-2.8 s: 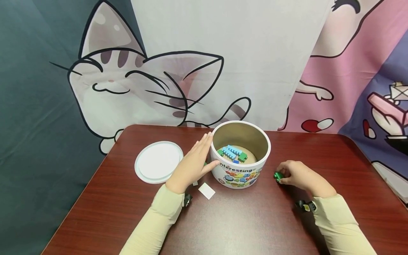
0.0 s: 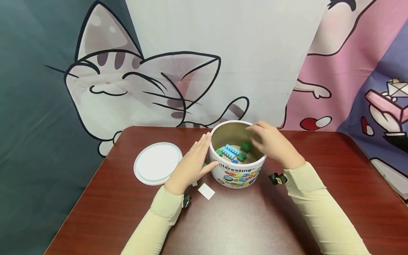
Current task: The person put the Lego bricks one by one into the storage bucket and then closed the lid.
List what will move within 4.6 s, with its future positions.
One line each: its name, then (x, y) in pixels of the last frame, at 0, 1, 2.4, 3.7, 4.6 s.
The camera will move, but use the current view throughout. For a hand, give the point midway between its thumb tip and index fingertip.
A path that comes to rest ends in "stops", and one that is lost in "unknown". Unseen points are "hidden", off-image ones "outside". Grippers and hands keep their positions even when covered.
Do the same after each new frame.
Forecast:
long green brick: hidden hidden (190, 167) (196, 154) (208, 143)
left hand: (215, 149) (211, 148) (191, 169) (197, 156) (208, 143)
right hand: (250, 135) (259, 140) stops

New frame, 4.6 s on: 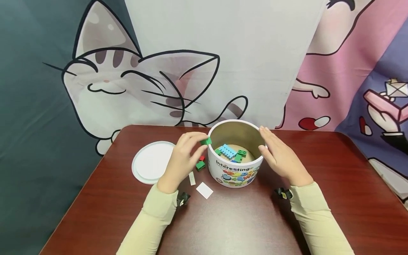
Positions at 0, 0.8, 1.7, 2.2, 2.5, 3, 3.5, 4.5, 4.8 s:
long green brick: (206, 142) (229, 140) (238, 147) stops
small red brick: (202, 158) (202, 158) (202, 158) (202, 158) (202, 158) hidden hidden (200, 139) (200, 133)
left hand: (206, 142) (232, 142) (218, 131) (199, 135) (199, 142) (201, 157) (200, 158) (198, 138) (199, 131)

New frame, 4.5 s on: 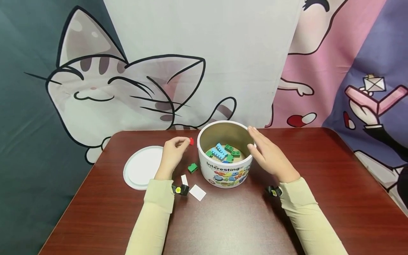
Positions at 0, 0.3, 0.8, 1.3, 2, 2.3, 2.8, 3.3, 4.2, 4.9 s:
small red brick: (191, 142) (191, 136) (205, 134) (218, 159) stops
square green brick: (193, 168) (193, 168) (193, 168) (193, 168) (193, 168) (193, 168) (193, 168) (194, 166) (194, 164) (192, 158)
left hand: (189, 140) (188, 134) (202, 134) (209, 138) (191, 136) (190, 144) (192, 160) (193, 168) (192, 167) (192, 160)

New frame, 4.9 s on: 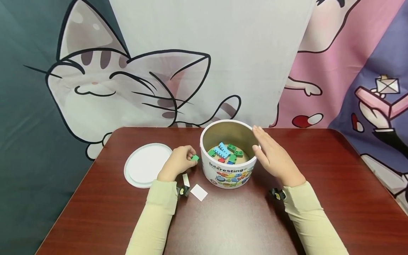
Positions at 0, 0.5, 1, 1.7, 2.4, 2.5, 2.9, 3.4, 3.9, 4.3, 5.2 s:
square green brick: (194, 158) (193, 149) (192, 140) (196, 132) (208, 137) (211, 139) (215, 144) hidden hidden hidden hidden
left hand: (194, 160) (194, 150) (192, 139) (195, 131) (206, 137) (208, 139) (213, 144) (211, 144) (192, 146) (187, 168) (184, 185)

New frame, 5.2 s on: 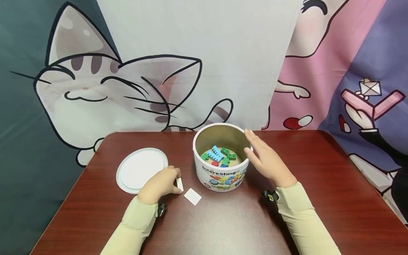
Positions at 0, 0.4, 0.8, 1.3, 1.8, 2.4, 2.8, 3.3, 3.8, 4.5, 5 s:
narrow white tile: (180, 184) (180, 183) (180, 181) (182, 170) (186, 165) (191, 161) (199, 155) (214, 148) (229, 151) (235, 164) (235, 164)
left hand: (178, 189) (177, 188) (176, 185) (181, 172) (185, 167) (190, 164) (198, 157) (214, 150) (229, 151) (228, 147) (203, 172)

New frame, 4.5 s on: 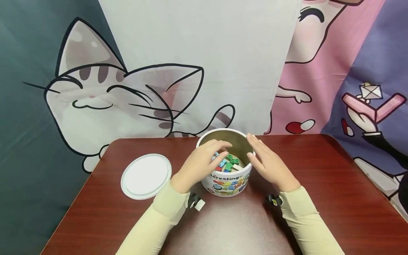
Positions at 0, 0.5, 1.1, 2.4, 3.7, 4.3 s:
wide white tile: (200, 205) (200, 205) (200, 205) (198, 200) (206, 198) (211, 190)
left hand: (230, 151) (205, 176) (198, 192) (191, 200) (204, 195) (208, 184)

